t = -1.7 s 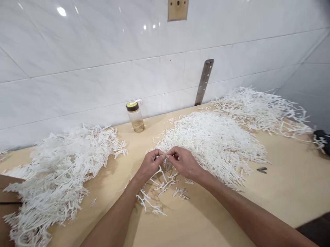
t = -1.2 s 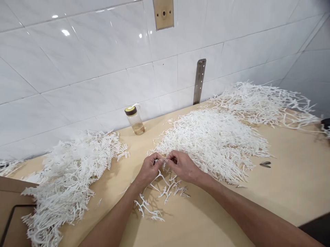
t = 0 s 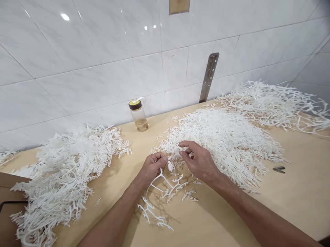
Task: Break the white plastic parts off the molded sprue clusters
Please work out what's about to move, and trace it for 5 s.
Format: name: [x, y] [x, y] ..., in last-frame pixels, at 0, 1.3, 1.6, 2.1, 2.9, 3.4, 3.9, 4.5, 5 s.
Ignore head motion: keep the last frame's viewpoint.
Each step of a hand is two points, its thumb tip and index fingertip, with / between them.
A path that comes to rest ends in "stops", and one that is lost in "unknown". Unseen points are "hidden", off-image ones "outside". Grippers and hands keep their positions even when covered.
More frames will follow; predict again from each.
white branching plastic sprue: [159, 191] [162, 195] [160, 193] [161, 191] [161, 194] [161, 195] [161, 198] [158, 193] [160, 193]
right hand: [181, 151]/[179, 148] [187, 149]/[190, 156] [186, 148]/[187, 146] [172, 162]/[171, 164] [171, 165]/[174, 168] [173, 162]/[175, 166] [172, 164]/[175, 168] [182, 151]/[186, 153] [170, 162]/[171, 162]

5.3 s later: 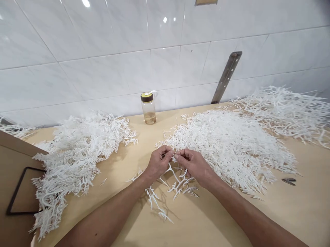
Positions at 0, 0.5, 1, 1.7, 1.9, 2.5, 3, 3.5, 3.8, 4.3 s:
white branching plastic sprue: [165, 185] [165, 187] [163, 183] [163, 179] [162, 181] [162, 183] [160, 180] stops
left hand: [175, 151]/[173, 156] [175, 154]/[174, 159] [178, 153]/[176, 155] [178, 152]/[168, 157] [180, 154]/[168, 158] [176, 153]/[169, 158] [174, 151]/[165, 158] [176, 151]/[168, 158] stops
right hand: [174, 155]/[175, 159] [175, 159]/[177, 162] [178, 152]/[179, 156] [177, 154]/[178, 159] [176, 155]/[179, 161] [177, 161]/[180, 165] [185, 150]/[183, 149] [176, 157]/[175, 159] [176, 156]/[179, 162] [176, 155]/[179, 158]

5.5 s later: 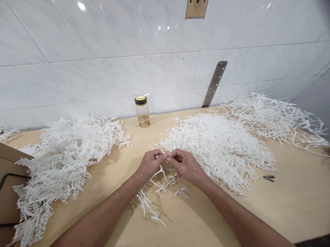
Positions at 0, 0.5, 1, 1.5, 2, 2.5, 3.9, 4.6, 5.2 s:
white branching plastic sprue: [156, 187] [157, 188] [154, 187] [154, 183] [156, 187] [156, 188] [153, 179] [150, 171] [141, 165]
left hand: [170, 154]/[164, 161] [168, 154]/[162, 161] [164, 151]/[159, 159] [165, 149]/[159, 159] [168, 154]/[167, 155] [168, 156]/[169, 155] [160, 147]/[155, 155] [153, 143]/[151, 149] [140, 135]/[140, 141]
right hand: [168, 158]/[169, 161] [168, 161]/[170, 165] [166, 162]/[169, 166] [175, 151]/[177, 151] [173, 152]/[173, 153] [177, 151]/[175, 148] [172, 163]/[174, 165] [178, 160]/[177, 161] [167, 161]/[160, 153]

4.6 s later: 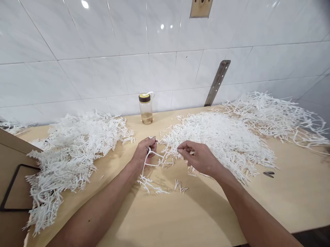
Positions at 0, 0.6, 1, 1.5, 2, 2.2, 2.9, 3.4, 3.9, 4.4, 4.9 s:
white branching plastic sprue: [153, 165] [145, 158] [136, 152] [142, 154] [148, 161] [148, 165] [175, 121] hidden hidden hidden hidden
left hand: [156, 138]/[154, 144] [144, 130]/[144, 136] [134, 126]/[134, 132] [142, 130]/[141, 134] [144, 130]/[144, 134] [145, 130]/[143, 136] [139, 130]/[141, 132] [146, 134]/[147, 135] [139, 133]/[138, 129] [142, 140]/[146, 137] [162, 151]/[163, 143]
right hand: [181, 155]/[179, 155] [170, 156]/[163, 148] [143, 159]/[139, 149] [172, 123]/[172, 118] [143, 174]/[145, 166] [144, 174]/[148, 174] [183, 125]/[182, 125] [215, 109]/[214, 105] [153, 153]/[149, 149] [154, 155]/[148, 153] [159, 153]/[156, 149]

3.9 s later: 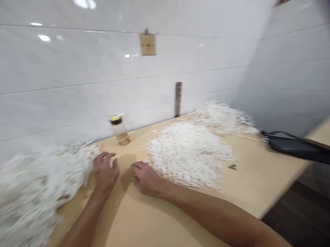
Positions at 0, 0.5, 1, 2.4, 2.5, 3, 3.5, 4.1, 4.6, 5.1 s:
white sprue cluster with attached parts: hidden hidden [110, 177] [121, 166] [121, 163] [125, 163] [126, 163] [126, 164] [123, 162] [124, 163]
left hand: [116, 159]/[115, 154] [120, 165]/[124, 160] [140, 173]/[141, 164] [136, 166]/[135, 154] [134, 165]/[133, 154] [130, 168]/[131, 161] [127, 169]/[130, 167] [125, 168]/[127, 162] [123, 161]/[122, 173] [124, 162]/[120, 174]
right hand: [133, 177]/[129, 174] [135, 179]/[128, 179] [140, 176]/[136, 171] [139, 166]/[136, 166] stops

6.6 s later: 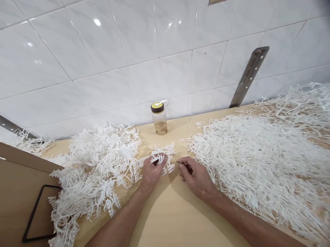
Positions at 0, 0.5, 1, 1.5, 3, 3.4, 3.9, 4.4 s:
left hand: [168, 156]/[166, 158] [171, 159]/[170, 160] [173, 161]/[174, 161] [176, 165]/[175, 165] [176, 166]/[173, 167] [176, 164]/[174, 167] [176, 164]/[175, 166] [172, 162]/[171, 167]
right hand: [180, 165]/[178, 164] [179, 166]/[177, 160] [177, 166]/[177, 169] [180, 165]/[180, 167] [187, 158]/[186, 161] [180, 164]/[179, 167] [181, 165]/[178, 167] [186, 161]/[186, 165]

